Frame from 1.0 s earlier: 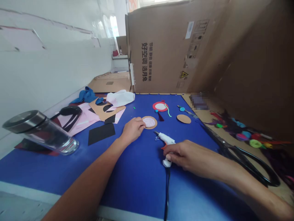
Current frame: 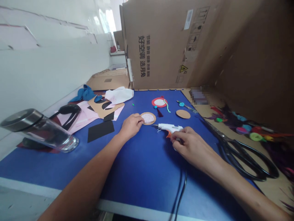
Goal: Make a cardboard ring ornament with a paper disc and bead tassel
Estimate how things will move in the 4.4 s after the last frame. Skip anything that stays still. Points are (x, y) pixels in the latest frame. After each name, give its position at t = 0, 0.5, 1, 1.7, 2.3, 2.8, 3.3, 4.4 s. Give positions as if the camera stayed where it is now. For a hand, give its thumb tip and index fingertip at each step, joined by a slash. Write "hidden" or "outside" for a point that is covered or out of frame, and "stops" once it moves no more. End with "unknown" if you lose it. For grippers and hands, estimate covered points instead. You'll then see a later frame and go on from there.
white hot glue gun: (173, 129) (167, 128) (166, 130) (159, 124) (154, 124) (154, 123) (154, 122) hidden
right hand: (174, 141)/(170, 144) (167, 138)/(170, 134) (160, 139)/(163, 137) (154, 126)/(154, 130) (150, 126)/(151, 130) (150, 125)/(151, 129) (149, 125)/(149, 127) unknown

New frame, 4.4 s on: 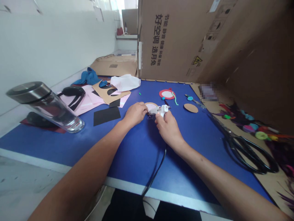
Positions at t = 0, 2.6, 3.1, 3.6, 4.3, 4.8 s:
white hot glue gun: hidden hidden hidden hidden (172, 111) (183, 114)

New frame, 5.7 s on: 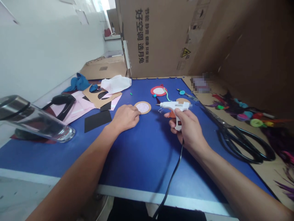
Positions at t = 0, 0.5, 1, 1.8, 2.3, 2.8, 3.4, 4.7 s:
left hand: (136, 115)/(140, 117) (144, 117)/(145, 115) (148, 118)/(149, 112) (134, 112)/(138, 111) (137, 116)/(141, 116) (140, 117)/(143, 115) (148, 122)/(145, 110) (154, 122)/(152, 108)

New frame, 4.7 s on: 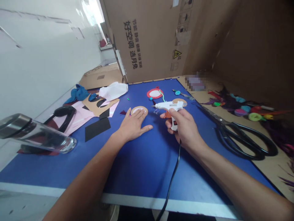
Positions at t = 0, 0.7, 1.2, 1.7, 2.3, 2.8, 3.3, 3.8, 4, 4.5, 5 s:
white hot glue gun: (172, 107) (171, 108) (171, 108) (171, 108) (165, 126) (167, 130) stops
brown cardboard ring ornament with paper disc and tassel: (140, 112) (140, 112) (140, 114) (140, 113) (139, 114) (139, 114) (139, 112) (136, 108) (136, 106) (143, 107) (143, 115)
left hand: (152, 125)/(149, 112) (149, 122)/(149, 112) (143, 132)/(138, 115) (146, 134)/(143, 116) (131, 117)/(134, 111) (131, 118)/(136, 115) (132, 117)/(136, 116) (131, 111)/(136, 112) (133, 107)/(134, 112) (133, 102)/(138, 106) (137, 105)/(141, 104)
right hand: (167, 108)/(167, 111) (167, 109)/(167, 112) (167, 109)/(167, 113) (166, 109)/(167, 112) (158, 122)/(162, 122) (146, 105)/(150, 102) (142, 108)/(143, 100) (142, 104)/(143, 99) (144, 105)/(144, 100) (147, 105)/(151, 108) (145, 110)/(147, 109)

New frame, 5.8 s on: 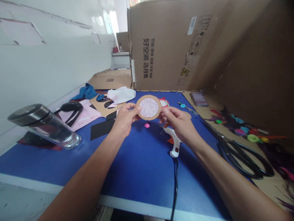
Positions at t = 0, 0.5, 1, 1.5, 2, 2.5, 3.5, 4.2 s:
brown cardboard ring ornament with paper disc and tassel: (149, 107) (154, 107) (157, 108) (156, 108) (157, 112) (157, 112) (153, 110) (156, 106)
left hand: (144, 106)/(136, 109) (153, 109)/(149, 111) (157, 116)/(154, 115) (158, 115)/(153, 115) (159, 116)/(155, 116) (159, 114)/(156, 114) (155, 110)/(152, 111) (158, 117)/(155, 115)
right hand: (163, 109)/(159, 113) (162, 110)/(164, 117) (156, 116)/(158, 109) (156, 117)/(159, 108) (163, 109)/(167, 105) (165, 109)/(168, 105) (160, 113)/(163, 108) (157, 116)/(160, 107)

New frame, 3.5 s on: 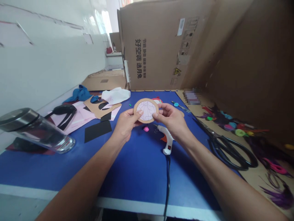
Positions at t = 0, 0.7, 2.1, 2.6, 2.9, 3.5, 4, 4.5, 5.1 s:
brown cardboard ring ornament with paper disc and tassel: (146, 110) (149, 106) (147, 110) (147, 110) (147, 110) (130, 99) (128, 98) (129, 99) (139, 104)
left hand: (147, 110)/(145, 111) (151, 116)/(148, 115) (143, 110)/(138, 114) (144, 109)/(138, 114) (143, 109)/(139, 114) (124, 99)/(120, 103) (122, 98)/(119, 103) (123, 98)/(120, 103) (133, 103)/(131, 108)
right hand: (152, 113)/(155, 108) (149, 116)/(153, 107) (147, 118)/(149, 110) (146, 119)/(148, 110) (146, 119)/(148, 111) (142, 123)/(144, 114) (137, 129)/(137, 128) (139, 128)/(138, 131) (146, 118)/(150, 109)

